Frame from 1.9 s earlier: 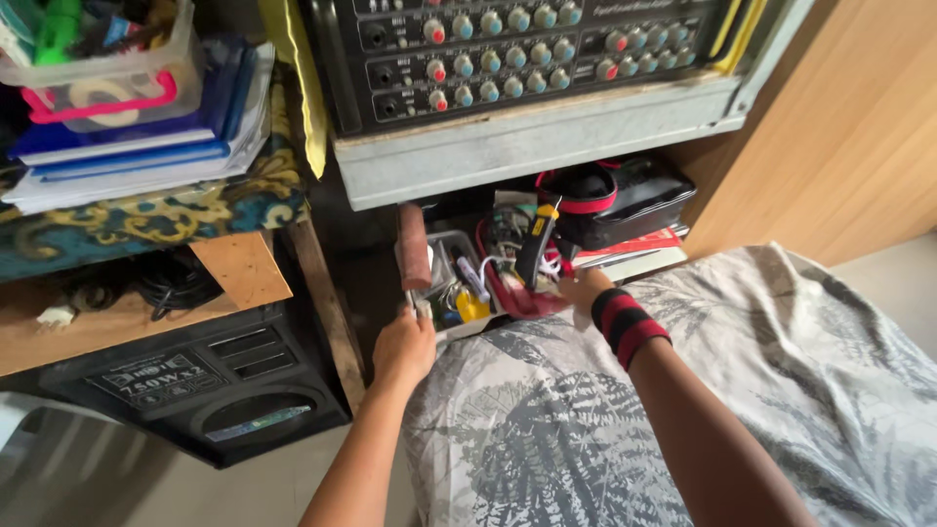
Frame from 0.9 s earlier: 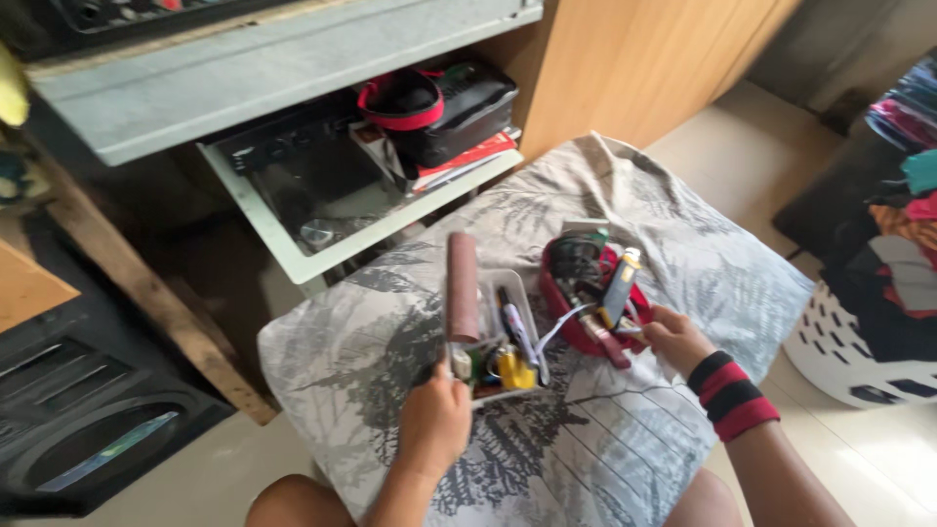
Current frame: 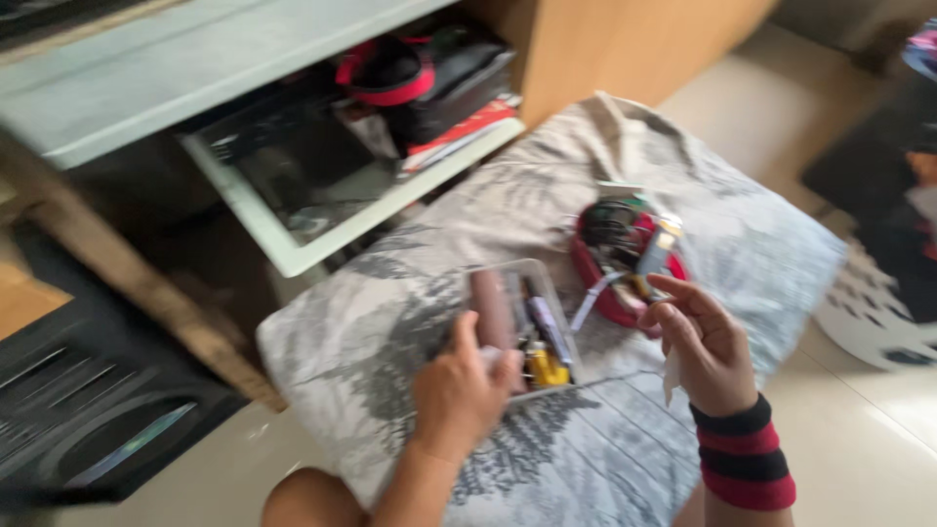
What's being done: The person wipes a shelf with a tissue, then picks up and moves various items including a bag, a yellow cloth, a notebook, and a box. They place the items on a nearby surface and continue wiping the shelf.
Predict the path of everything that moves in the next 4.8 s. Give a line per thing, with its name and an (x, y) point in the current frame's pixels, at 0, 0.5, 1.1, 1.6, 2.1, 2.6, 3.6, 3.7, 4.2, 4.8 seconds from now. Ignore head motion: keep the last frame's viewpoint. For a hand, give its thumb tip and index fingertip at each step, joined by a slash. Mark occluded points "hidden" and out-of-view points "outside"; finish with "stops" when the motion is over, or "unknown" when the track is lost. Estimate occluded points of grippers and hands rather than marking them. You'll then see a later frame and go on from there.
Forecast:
white tissue sheet: (672, 373) (258, 375) (233, 320) (196, 186) (272, 176) (292, 162) (331, 196) (344, 198) (332, 195) (328, 220)
small white tissue piece: hidden hidden hidden hidden (349, 313) (351, 311) (380, 283) (372, 300) stops
left hand: (499, 346)/(460, 309) (286, 386)/(293, 370) (233, 342)/(245, 328) (224, 224)/(224, 209) (318, 211)/(299, 199) (342, 190)/(328, 184) (366, 247)/(367, 214) (378, 239)/(378, 208) (370, 234)/(363, 206) (337, 221)/(335, 217)
right hand: (661, 310)/(649, 281) (308, 405)/(313, 368) (304, 316)/(303, 317) (321, 280)/(320, 272) (337, 283)/(334, 275) (341, 279)/(338, 270) (369, 268)/(365, 258) (376, 265)/(372, 255) stops

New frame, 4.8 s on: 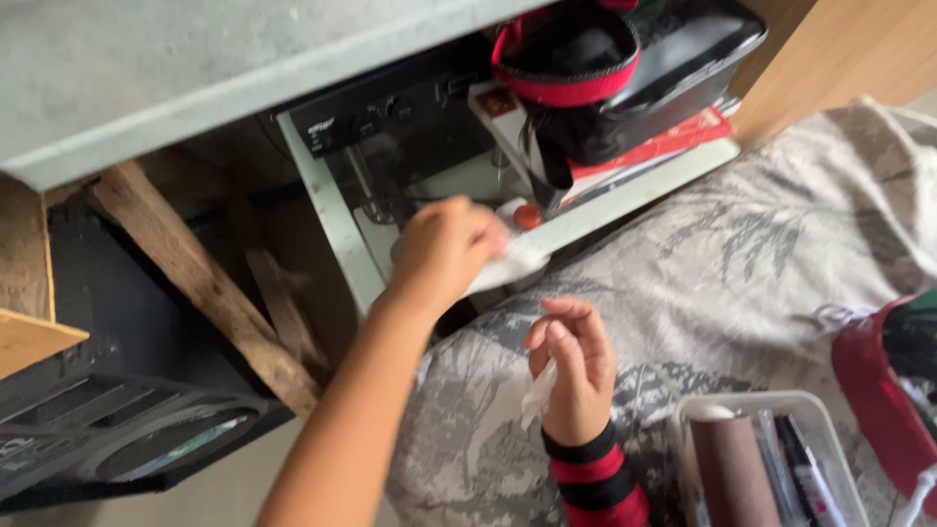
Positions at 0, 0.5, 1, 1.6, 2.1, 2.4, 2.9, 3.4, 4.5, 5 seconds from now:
white tissue sheet: (505, 263) (494, 267) (394, 232) (453, 207) stops
small white tissue piece: (539, 391) (538, 387) (537, 391) hidden hidden hidden hidden (762, 145) (826, 179) (885, 208)
black washbag with stack of red notebooks: (644, 91) (644, 91) (644, 91) (644, 91) (644, 91) (644, 91) (644, 73) (636, 82) (720, 80) (824, 89)
red and black collar: (565, 56) (565, 56) (565, 56) (565, 56) (565, 56) (565, 56) (565, 56) (555, 55) (544, 9) outside
left hand: (498, 246)/(495, 238) (498, 259)/(474, 245) (391, 233)/(387, 219) (577, 221)/(578, 212) (613, 191)/(576, 159) (602, 166)/(550, 140) (590, 191)/(549, 149) (619, 223)/(556, 170) (616, 191)/(597, 169) (675, 215)/(636, 130)
right hand: (557, 327)/(549, 307) (551, 326)/(545, 307) (547, 330)/(541, 312) (583, 384)/(590, 362) (826, 339)/(843, 301) (758, 160)/(778, 138) (740, 88)/(737, 90) (741, 96)/(740, 92) (813, 118)/(798, 127) (878, 142)/(860, 154)

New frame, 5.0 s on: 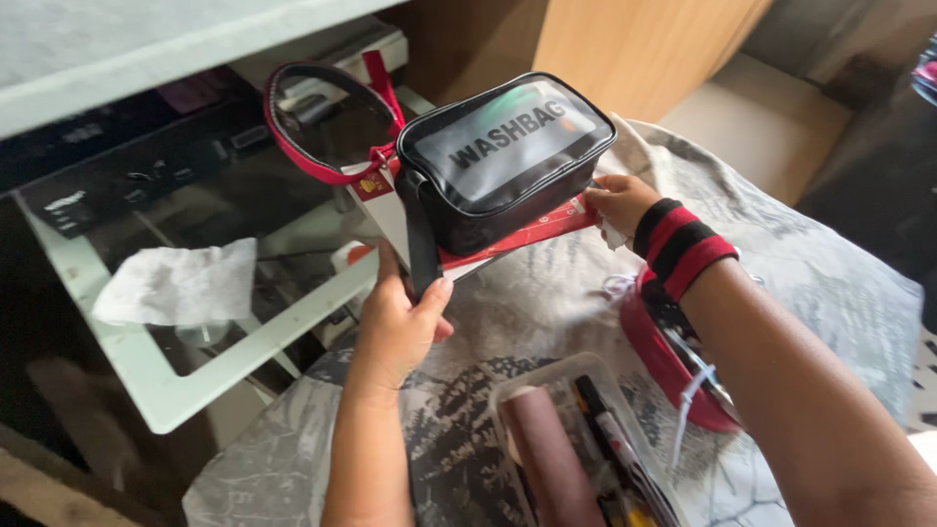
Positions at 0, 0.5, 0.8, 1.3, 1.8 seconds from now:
small white tissue piece: (612, 234) (636, 265) (655, 290) (704, 352) (715, 351)
black washbag with stack of red notebooks: (498, 168) (635, 226) (666, 230) stops
red and black collar: (334, 123) (364, 150) (364, 150) (364, 150) (675, 103)
left hand: (448, 280)/(400, 221) (577, 311)/(555, 268) (524, 277)/(498, 254) (371, 196)/(353, 178) (629, 180)/(600, 175)
right hand: (587, 191)/(583, 202) (715, 263)/(701, 249) (729, 223)/(724, 210) (695, 254)/(677, 219) (743, 257)/(738, 232)

